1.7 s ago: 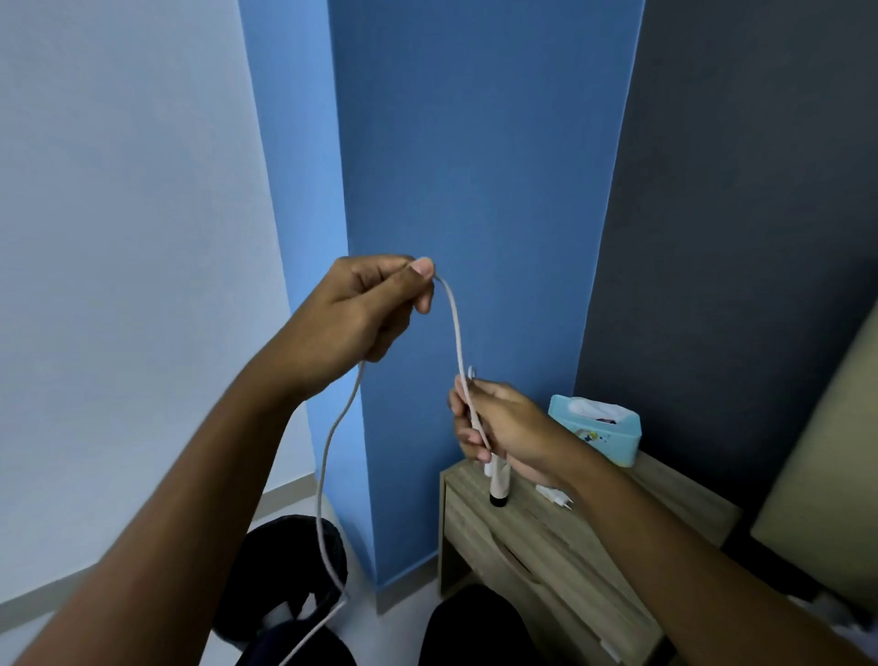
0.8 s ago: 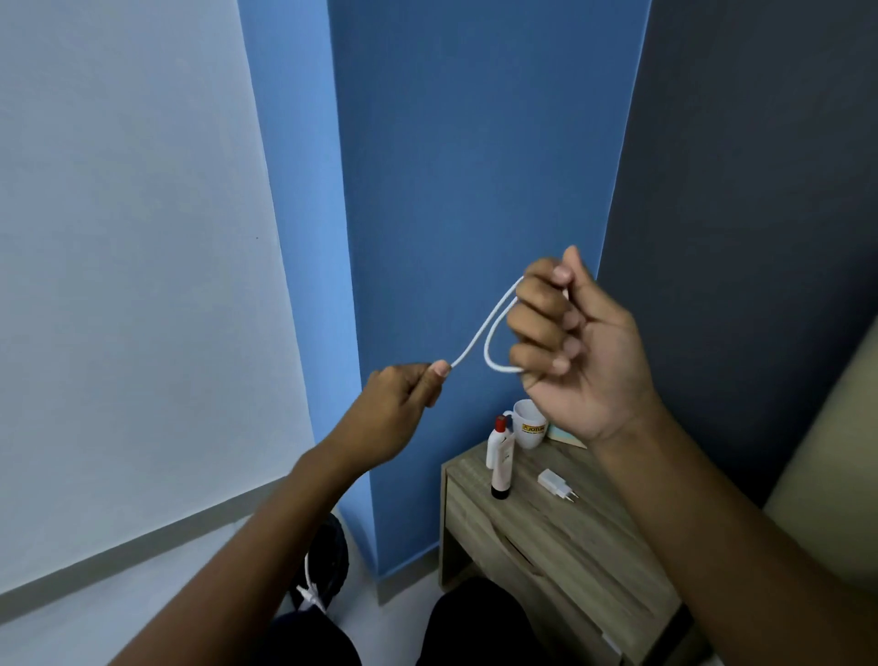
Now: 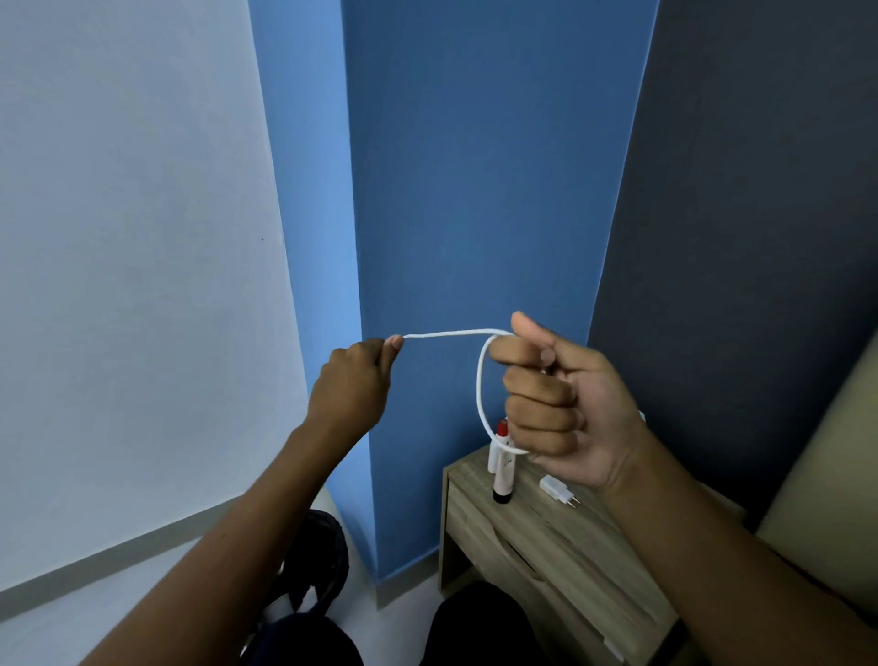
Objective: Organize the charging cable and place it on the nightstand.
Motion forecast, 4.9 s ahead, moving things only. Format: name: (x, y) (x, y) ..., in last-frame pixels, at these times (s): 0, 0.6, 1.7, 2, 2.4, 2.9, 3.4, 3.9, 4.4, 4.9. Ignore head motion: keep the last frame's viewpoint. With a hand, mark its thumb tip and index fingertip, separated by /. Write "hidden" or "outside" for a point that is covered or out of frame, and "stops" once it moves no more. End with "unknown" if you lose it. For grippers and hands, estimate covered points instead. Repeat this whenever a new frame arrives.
white charging cable: (483, 357) (487, 379) (497, 353) (507, 386) (453, 410) (485, 399) (464, 429) (479, 428) (465, 409) (470, 404)
left hand: (404, 336)/(379, 379) (479, 428)/(434, 450) (448, 402)/(436, 449) (472, 452)/(446, 481) (429, 367)/(421, 378) (458, 433)/(445, 462) (454, 417)/(445, 423) (469, 412)/(474, 412) (445, 374)/(431, 402) (441, 376)/(443, 381)
right hand: (505, 321)/(532, 357) (500, 316)/(482, 348) (550, 294)/(548, 328) (523, 316)/(507, 348) (451, 390)/(470, 437) (533, 316)/(520, 348) (445, 407)/(459, 439) (486, 403)/(499, 433) (503, 382)/(475, 402) (483, 386)/(479, 391)

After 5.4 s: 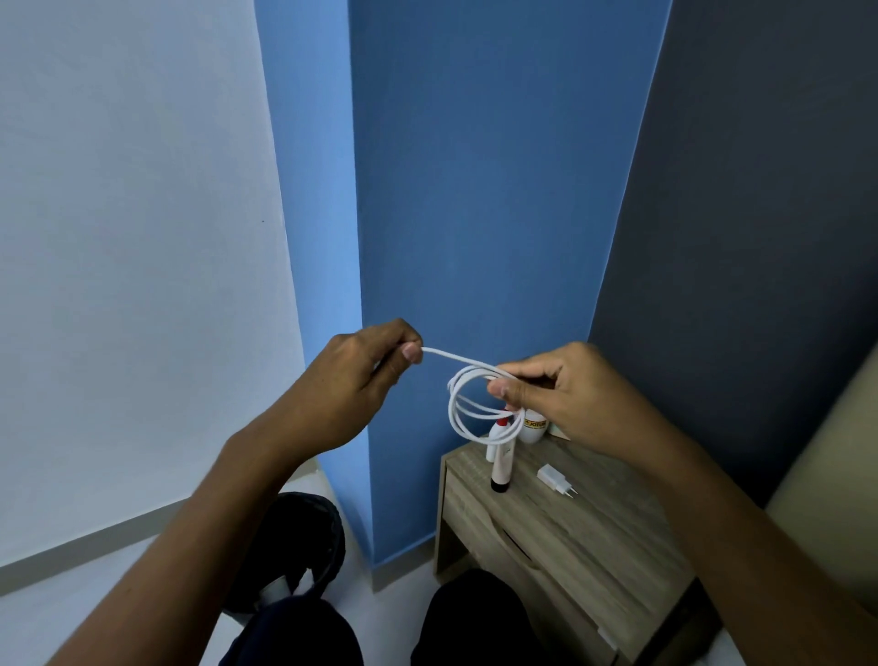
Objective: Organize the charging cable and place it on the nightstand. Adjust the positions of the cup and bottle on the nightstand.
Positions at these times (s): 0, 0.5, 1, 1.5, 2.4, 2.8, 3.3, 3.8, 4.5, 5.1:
white charging cable: (484, 401) (457, 386) (464, 373) (482, 398) (591, 540) (591, 556) (589, 565) stops
white mug with yellow logo: (534, 426) (534, 426) (534, 426) (534, 426) (534, 426) (534, 426) (534, 426) (587, 400) (606, 397) (595, 406)
light blue tissue box: (626, 411) (626, 411) (626, 411) (626, 411) (626, 411) (626, 411) (626, 411) (606, 408) (657, 443) (661, 453)
left hand: (415, 343)/(418, 361) (430, 359)/(449, 369) (468, 364)/(468, 395) (461, 397)/(470, 389) (579, 522)/(583, 522) (580, 542)/(580, 537) (590, 470)/(585, 453) (549, 429)/(530, 402) (560, 423)/(579, 395) (568, 418)/(593, 396)
right hand: (494, 382)/(485, 387) (478, 369)/(466, 376) (484, 353)/(477, 363) (502, 384)/(497, 396) (607, 538)/(608, 541) (608, 553)/(611, 559) (620, 503)/(620, 500) (599, 427)/(604, 407) (652, 467)/(669, 457) (655, 473)/(672, 461)

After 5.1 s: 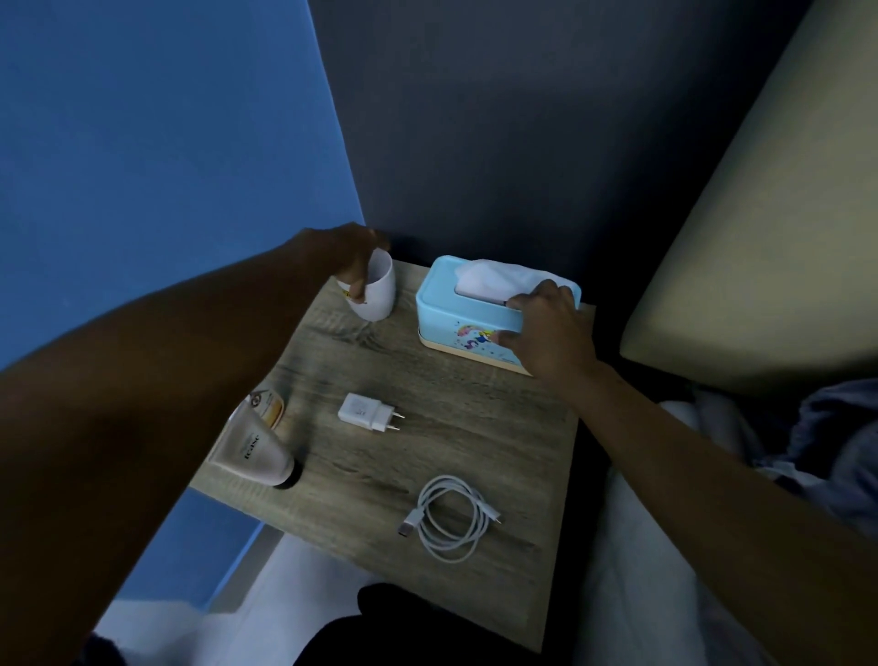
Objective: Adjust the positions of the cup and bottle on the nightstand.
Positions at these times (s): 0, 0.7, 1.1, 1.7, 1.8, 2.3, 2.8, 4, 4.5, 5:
white charging cable: (450, 518) (450, 518) (450, 518) (450, 518) (450, 518) (450, 518) (450, 518) (500, 431) (509, 429) (513, 428)
white bottle with red cap: (263, 405) (263, 405) (248, 405) (271, 364) (277, 357) (286, 351) stops
pale pink tube with black cap: (255, 450) (255, 450) (262, 457) (349, 333) (355, 344) (349, 355) stops
white charger plug: (368, 412) (368, 412) (368, 412) (368, 412) (368, 412) (368, 412) (368, 412) (420, 404) (429, 404) (436, 406)
left hand: (355, 304)/(382, 245) (257, 325)/(262, 280) (236, 383)/(221, 358) (252, 349)/(253, 339) (256, 340)/(263, 328) (261, 327)/(277, 316) (268, 331)/(285, 305) (426, 425)/(399, 405) (442, 430)/(409, 402) (446, 430)/(414, 403)
right hand: (495, 333)/(510, 303) (253, 443)/(266, 386) (268, 444)/(232, 428) (342, 319)/(343, 312) (347, 323)/(348, 316) (342, 334)/(346, 324) (340, 341)/(350, 319) (517, 473)/(526, 443) stops

